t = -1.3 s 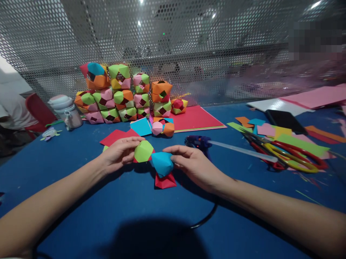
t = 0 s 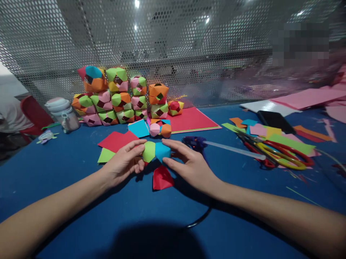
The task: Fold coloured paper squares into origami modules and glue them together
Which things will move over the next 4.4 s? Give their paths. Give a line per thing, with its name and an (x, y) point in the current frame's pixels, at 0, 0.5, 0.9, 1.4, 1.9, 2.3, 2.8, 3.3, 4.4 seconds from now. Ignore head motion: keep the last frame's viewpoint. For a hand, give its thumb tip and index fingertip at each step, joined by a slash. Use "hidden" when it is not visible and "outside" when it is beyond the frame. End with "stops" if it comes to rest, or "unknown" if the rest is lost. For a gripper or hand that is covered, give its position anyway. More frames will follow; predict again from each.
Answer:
green and blue origami module assembly: (156, 151) (153, 149) (161, 142) (173, 145) stops
red folded origami module: (162, 179) (162, 179) (162, 179) (162, 179) (162, 179) (162, 179) (162, 179) (162, 179) (175, 192)
dark blue glue gun: (195, 143) (195, 143) (195, 143) (200, 146) (208, 149) (133, 150) (73, 153) (75, 156) (75, 156)
left hand: (145, 147)/(148, 142) (144, 146)/(146, 142) (154, 138)/(152, 140) (154, 145)/(152, 144) (155, 210)/(156, 200) outside/(108, 257) outside/(21, 235) (111, 225)/(123, 211) (165, 180)/(165, 182)
right hand: (165, 159)/(160, 143) (167, 161)/(162, 140) (210, 180)/(196, 172) (198, 156)/(205, 160) (203, 161)/(219, 170) (126, 166)/(140, 167) (55, 164)/(76, 170) (129, 149)/(129, 153) (178, 180)/(173, 183)

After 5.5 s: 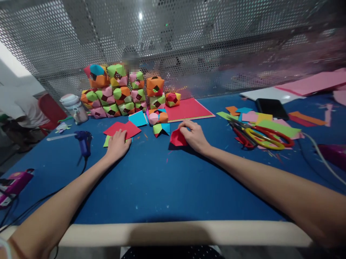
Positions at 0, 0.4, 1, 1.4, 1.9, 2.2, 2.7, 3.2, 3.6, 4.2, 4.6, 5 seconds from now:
red paper square: (116, 129) (120, 129) (158, 154) (160, 159) (162, 161) (161, 159) (135, 132) (133, 131) (138, 127) stops
lime green paper square: (107, 142) (107, 142) (107, 142) (107, 142) (107, 142) (125, 139) (119, 145) (126, 147) (122, 152) (160, 169) (168, 171) (164, 159)
left hand: (131, 138)/(128, 132) (125, 137)/(127, 140) (147, 161)/(150, 162) (158, 175)/(157, 168) (148, 156)/(153, 151) (131, 144)/(128, 140) (121, 149)/(121, 150) (125, 153)/(126, 154) (131, 163)/(130, 167) (160, 173)/(161, 174) (161, 186)/(162, 184) (155, 174)/(158, 174)
right hand: (182, 128)/(180, 131) (174, 142)/(170, 141) (167, 143)/(164, 146) (167, 151)/(165, 141) (168, 151)/(163, 141) (164, 149)/(164, 146) (145, 130)/(146, 129) (136, 143)/(131, 142) (133, 146)/(125, 145) (169, 181)/(161, 176) (173, 164)/(168, 162) (173, 173)/(168, 164)

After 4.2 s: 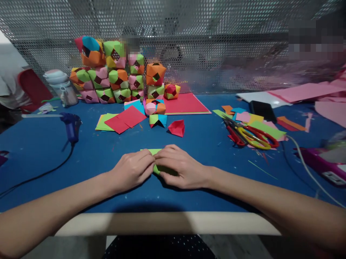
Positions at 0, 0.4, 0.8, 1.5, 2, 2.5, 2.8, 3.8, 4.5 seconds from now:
lime green paper square: (155, 160) (163, 162) (159, 149) (162, 153) (155, 148) (161, 146) (158, 155) (158, 159) (160, 159)
left hand: (153, 165)/(154, 166) (152, 178)/(154, 175) (147, 165)/(150, 165) (148, 150)/(148, 139) (145, 143)/(139, 131) (144, 144)/(144, 137) (141, 146)/(144, 148) (145, 152)/(148, 157) (141, 156)/(144, 155)
right hand: (161, 173)/(153, 167) (166, 156)/(161, 154) (166, 165)/(161, 156) (176, 140)/(165, 135) (165, 147)/(162, 135) (168, 145)/(165, 132) (168, 152)/(162, 152) (167, 154)/(160, 154) (182, 157)/(185, 162)

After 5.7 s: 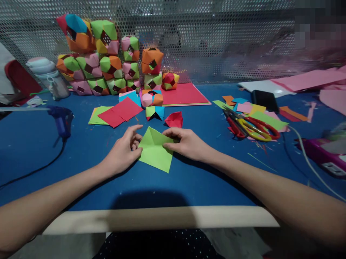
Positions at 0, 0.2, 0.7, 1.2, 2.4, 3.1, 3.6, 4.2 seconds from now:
lime green paper square: (157, 150) (157, 151) (158, 159) (159, 162) (158, 159) (158, 160) (158, 159) (161, 160)
left hand: (142, 149)/(143, 128) (141, 150)/(148, 131) (138, 153)/(151, 140) (141, 155)/(153, 146) (137, 154)/(145, 155) (138, 153)/(145, 155) (138, 153)/(145, 155) (150, 163)/(155, 161)
right hand: (165, 144)/(161, 139) (167, 146)/(159, 139) (168, 149)/(165, 153) (167, 158)/(162, 160) (173, 162)/(168, 165) (173, 165)/(167, 165) (174, 166)/(168, 166) (172, 167)/(168, 167)

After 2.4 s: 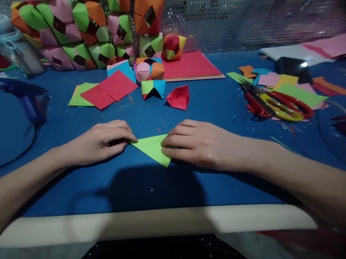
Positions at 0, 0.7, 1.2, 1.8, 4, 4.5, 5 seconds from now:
lime green paper square: (155, 148) (155, 148) (155, 148) (158, 149) (168, 144) stops
left hand: (127, 144)/(138, 144) (127, 143)/(138, 144) (127, 142)/(138, 144) (143, 154)/(150, 152) (138, 194)/(141, 211) (280, 124)/(321, 130) (190, 115)/(200, 109)

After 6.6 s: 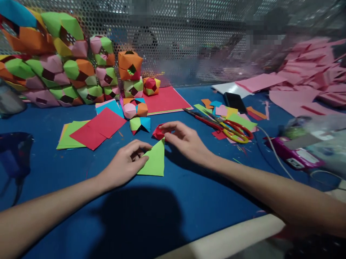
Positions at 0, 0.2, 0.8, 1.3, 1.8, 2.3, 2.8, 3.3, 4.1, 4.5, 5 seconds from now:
lime green paper square: (155, 161) (156, 162) (158, 159) (162, 172) (155, 171) (153, 172) (153, 169) (155, 163) (150, 171) (149, 173) (155, 165)
left hand: (148, 156)/(153, 151) (150, 158)/(153, 152) (149, 156)/(151, 152) (158, 169)/(157, 164) (143, 164)/(150, 159) (144, 167)/(152, 160) (146, 160)/(147, 162) (149, 157)/(145, 153) (139, 158)/(140, 158) (136, 158)/(140, 158) (151, 163)/(150, 161)
right hand: (167, 136)/(164, 129) (164, 144)/(161, 135) (178, 149)/(171, 138) (173, 157)/(165, 156) (167, 160)/(158, 151) (164, 163)/(151, 154) (166, 159)/(161, 143) (174, 156)/(164, 137) (169, 166)/(153, 152) (167, 169)/(155, 163) (172, 160)/(160, 147)

